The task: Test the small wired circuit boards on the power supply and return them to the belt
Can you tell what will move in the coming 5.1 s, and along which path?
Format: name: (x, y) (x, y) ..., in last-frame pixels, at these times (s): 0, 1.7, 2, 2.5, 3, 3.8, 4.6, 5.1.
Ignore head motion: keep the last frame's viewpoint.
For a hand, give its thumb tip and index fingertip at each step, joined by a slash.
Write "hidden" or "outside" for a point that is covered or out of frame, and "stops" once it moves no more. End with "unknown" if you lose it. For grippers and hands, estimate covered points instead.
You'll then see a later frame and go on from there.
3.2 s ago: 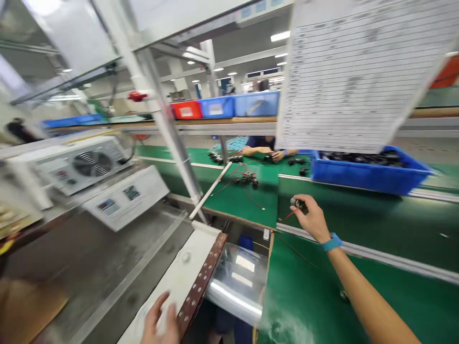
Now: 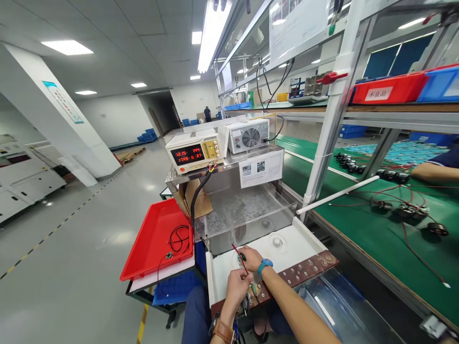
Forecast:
small round wired circuit board: (242, 257) (441, 233) stops
small round wired circuit board: hidden outside (363, 327) (244, 254) stops
right hand: (243, 261)/(239, 258) outside outside/(341, 314) (241, 261)/(241, 252) (236, 263)/(242, 254) (239, 262)/(242, 253) stops

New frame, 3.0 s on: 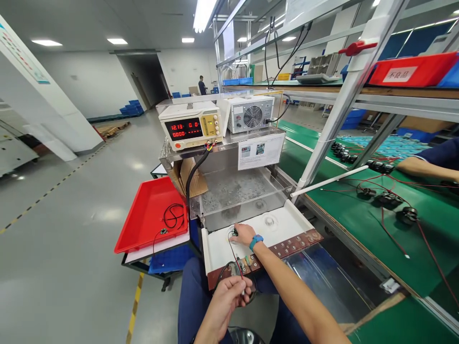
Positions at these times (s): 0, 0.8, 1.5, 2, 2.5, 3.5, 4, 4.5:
left hand: (247, 278)/(251, 284) (243, 245)/(242, 246) (248, 246)/(244, 252) stops

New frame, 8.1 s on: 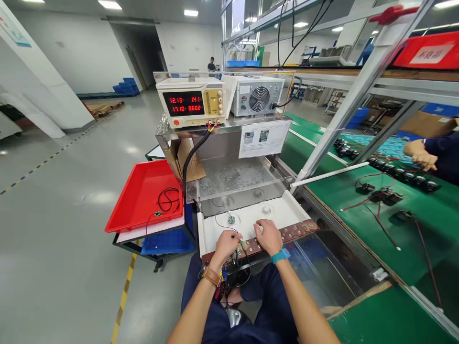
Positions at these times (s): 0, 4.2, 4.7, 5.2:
right hand: (256, 224)/(256, 224) outside unknown

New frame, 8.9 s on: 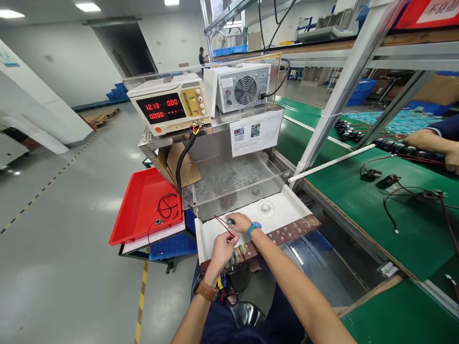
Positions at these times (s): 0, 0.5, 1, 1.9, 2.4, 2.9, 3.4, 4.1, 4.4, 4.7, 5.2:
small round wired circuit board: (230, 222) (230, 221) (229, 223) (416, 195) (423, 196) stops
small round wired circuit board: hidden hidden hidden hidden outside outside (230, 217) (225, 222) (228, 220) stops
right hand: (230, 226)/(224, 219) (230, 226)/(225, 219) (230, 226)/(224, 221) (401, 195)/(409, 193) outside outside (228, 220)/(232, 215) (225, 226)/(230, 217) stops

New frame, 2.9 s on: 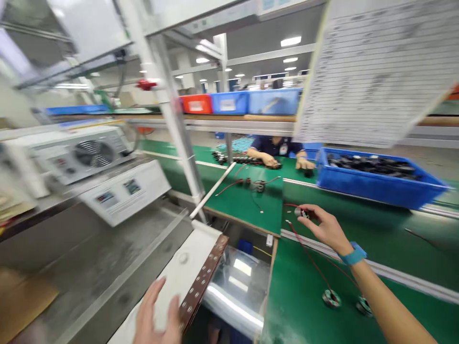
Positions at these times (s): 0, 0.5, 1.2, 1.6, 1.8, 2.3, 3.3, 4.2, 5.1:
small round wired circuit board: (302, 212) (115, 334) outside (114, 341) (124, 334) (128, 331) (129, 331) (129, 331) (259, 186)
left hand: (171, 295)/(162, 280) outside outside outside (143, 341)/outside (151, 335)/outside (150, 337)/outside (153, 333)/outside unknown
right hand: (301, 219)/(299, 210) (125, 334)/(132, 317) outside/(136, 321) (131, 342)/(136, 320) (134, 340)/(137, 319) (131, 340)/(137, 318) (130, 343)/(137, 319) (131, 343)/(135, 323) (252, 190)/(257, 191)

